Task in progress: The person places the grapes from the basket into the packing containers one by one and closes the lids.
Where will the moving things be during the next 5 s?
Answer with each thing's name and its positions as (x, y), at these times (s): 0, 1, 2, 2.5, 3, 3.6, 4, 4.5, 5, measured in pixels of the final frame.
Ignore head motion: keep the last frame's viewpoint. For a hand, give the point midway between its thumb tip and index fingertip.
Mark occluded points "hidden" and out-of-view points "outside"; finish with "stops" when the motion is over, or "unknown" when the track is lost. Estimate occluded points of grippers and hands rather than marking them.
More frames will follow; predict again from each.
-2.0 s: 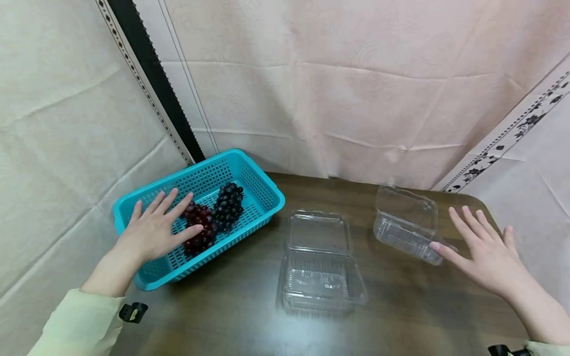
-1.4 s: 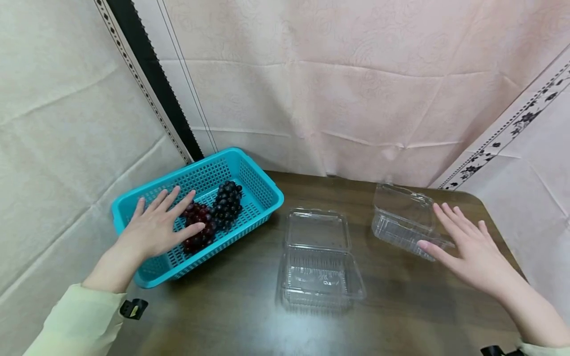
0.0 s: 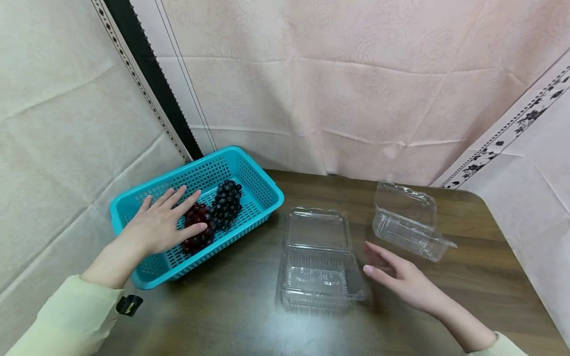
right hand: (364, 255) (356, 276) (354, 288) stops

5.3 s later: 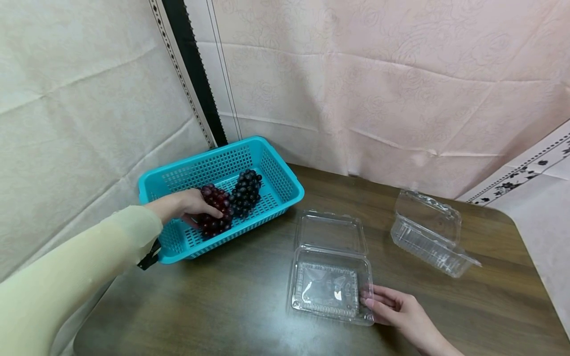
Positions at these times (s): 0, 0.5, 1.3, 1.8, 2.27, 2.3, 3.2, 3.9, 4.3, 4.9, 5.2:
bunch of red grapes: (215, 212) (213, 212) (209, 212) (209, 213) (208, 212) (208, 212) (206, 213) stops
left hand: (213, 207) (212, 212) (205, 210) (207, 201) (216, 202) (217, 202) (215, 199) (220, 196) (219, 198) (216, 199) (213, 196)

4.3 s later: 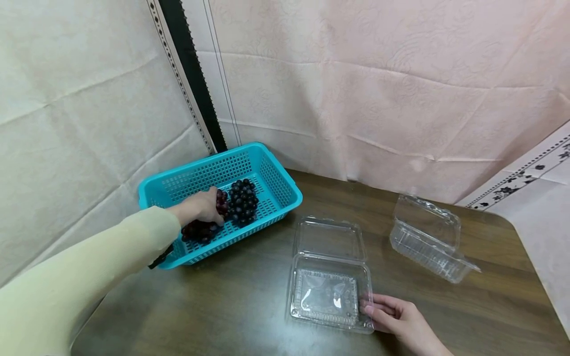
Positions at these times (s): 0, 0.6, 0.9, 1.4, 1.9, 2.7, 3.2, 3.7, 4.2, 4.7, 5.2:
bunch of red grapes: (205, 218) (203, 218) (201, 217) (202, 219) (200, 218) (197, 199) (213, 185) (240, 183) (271, 192) (300, 214) (316, 246)
left hand: (218, 203) (215, 204) (212, 201) (215, 205) (211, 202) (208, 187) (224, 172) (252, 167) (285, 178) (314, 202) (332, 235)

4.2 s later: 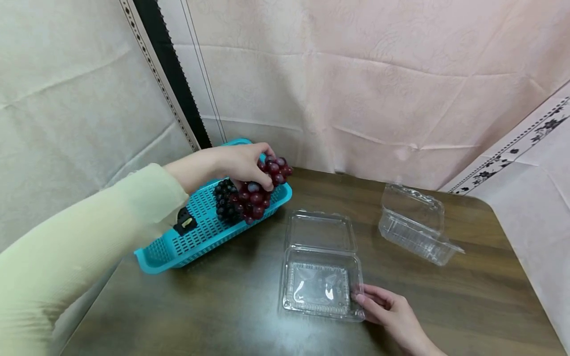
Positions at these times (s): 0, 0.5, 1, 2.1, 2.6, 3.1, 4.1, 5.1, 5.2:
bunch of red grapes: (259, 189) (289, 209) (306, 240) (307, 276) (315, 277) (318, 276) (325, 284) stops
left hand: (272, 174) (303, 197) (322, 228) (324, 268) (330, 269) (334, 272) (336, 287) (340, 295) (341, 293)

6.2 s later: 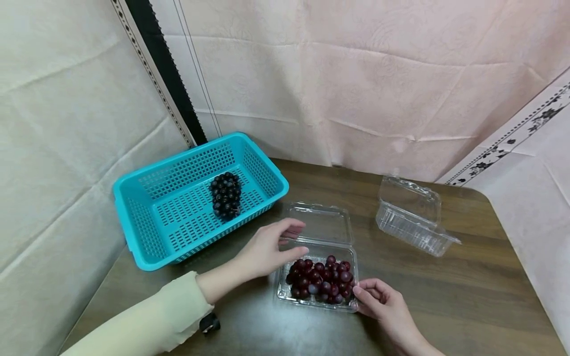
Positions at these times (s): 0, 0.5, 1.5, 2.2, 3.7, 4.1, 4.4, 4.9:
left hand: (305, 238) (286, 231) (285, 221) (292, 217) (299, 205) (298, 204) (295, 206) (295, 214)

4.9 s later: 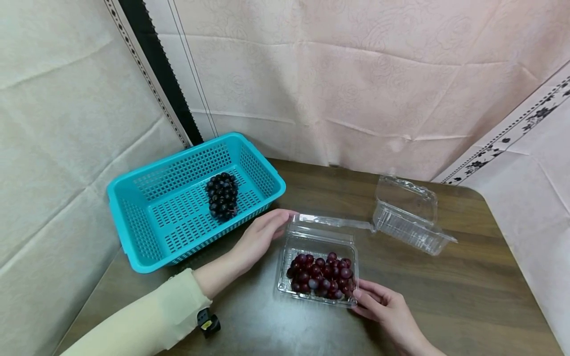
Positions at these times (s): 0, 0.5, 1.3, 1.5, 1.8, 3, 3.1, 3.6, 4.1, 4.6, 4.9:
left hand: (292, 214) (293, 227) (296, 258) (295, 263) (295, 267) (294, 272) (294, 272) (291, 259) (276, 262) (279, 279) (280, 279)
right hand: (353, 287) (353, 287) (352, 288) (353, 288) (355, 283) (354, 298) (353, 298) stops

